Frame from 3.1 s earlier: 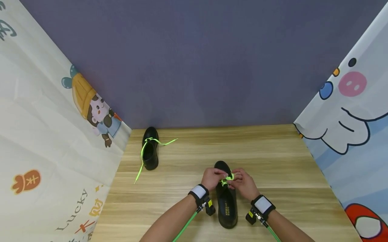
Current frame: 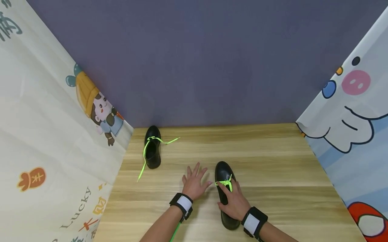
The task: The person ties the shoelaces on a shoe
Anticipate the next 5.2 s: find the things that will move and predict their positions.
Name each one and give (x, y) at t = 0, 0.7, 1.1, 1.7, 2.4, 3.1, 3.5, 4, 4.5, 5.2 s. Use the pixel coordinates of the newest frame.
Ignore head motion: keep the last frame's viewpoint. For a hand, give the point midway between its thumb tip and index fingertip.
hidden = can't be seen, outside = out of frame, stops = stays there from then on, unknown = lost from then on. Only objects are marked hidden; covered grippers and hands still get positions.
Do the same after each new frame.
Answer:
black leather shoe: (227, 195) (240, 178) (251, 168) (263, 160) (274, 151) stops
neon green shoelace: (225, 183) (239, 166) (251, 157) (265, 148) (276, 139) stops
left hand: (210, 177) (198, 171) (192, 169) (191, 171) (191, 172) (188, 166) (175, 154) (161, 144) (159, 149) (165, 155)
right hand: (220, 195) (236, 176) (250, 166) (264, 156) (275, 146) (272, 146) (257, 157) (246, 178) (246, 185) (254, 177)

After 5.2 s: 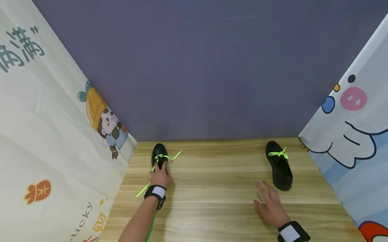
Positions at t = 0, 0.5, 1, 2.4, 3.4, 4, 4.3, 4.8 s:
black leather shoe: (159, 165) (167, 171) (182, 179) (223, 207) (223, 207) (227, 210) stops
neon green shoelace: (161, 157) (168, 162) (181, 170) (224, 197) (224, 197) (229, 199) stops
left hand: (168, 169) (176, 173) (191, 183) (232, 207) (221, 208) (217, 203) (218, 205) (222, 205)
right hand: (258, 193) (259, 190) (255, 189) (244, 193) (234, 203) (238, 201) stops

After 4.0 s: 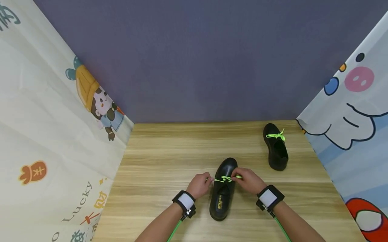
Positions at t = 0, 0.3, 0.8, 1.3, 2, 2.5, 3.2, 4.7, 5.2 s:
neon green shoelace: (226, 179) (226, 180) (225, 178) (222, 176) (221, 176) (221, 176) (221, 176) (218, 172) (219, 170)
left hand: (214, 182) (215, 184) (219, 184) (217, 183) (199, 173) (197, 169) (205, 159) (220, 161) (221, 163)
right hand: (234, 180) (236, 182) (236, 182) (246, 178) (248, 175) (245, 168) (237, 157) (219, 164) (221, 165)

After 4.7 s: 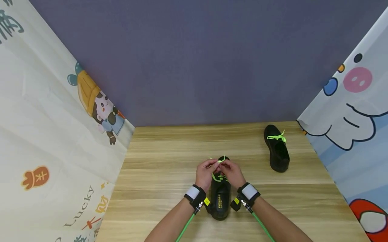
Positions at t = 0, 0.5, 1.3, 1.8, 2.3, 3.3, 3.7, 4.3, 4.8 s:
left hand: (221, 163) (223, 166) (222, 167) (222, 168) (222, 169) (215, 171) (206, 174) (195, 180) (196, 181)
right hand: (221, 166) (222, 167) (223, 171) (225, 169) (222, 176) (233, 170) (246, 172) (262, 177) (261, 179)

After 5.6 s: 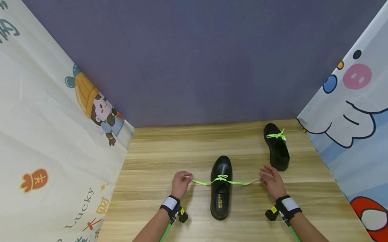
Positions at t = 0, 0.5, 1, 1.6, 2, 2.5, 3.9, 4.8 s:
left hand: (194, 177) (215, 178) (219, 186) (212, 185) (209, 183) (214, 176) (222, 173) (225, 172)
right hand: (266, 170) (239, 178) (233, 186) (238, 188) (238, 189) (236, 180) (227, 170) (225, 172)

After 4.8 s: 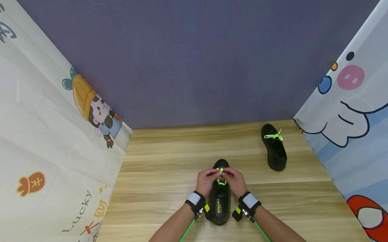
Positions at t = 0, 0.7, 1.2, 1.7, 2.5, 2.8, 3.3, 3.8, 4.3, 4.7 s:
left hand: (224, 173) (221, 172) (222, 172) (222, 173) (222, 177) (222, 179) (219, 178) (214, 182) (212, 184) (211, 184)
right hand: (224, 173) (222, 173) (222, 175) (223, 177) (221, 181) (222, 181) (224, 185) (229, 188) (232, 189) (235, 189)

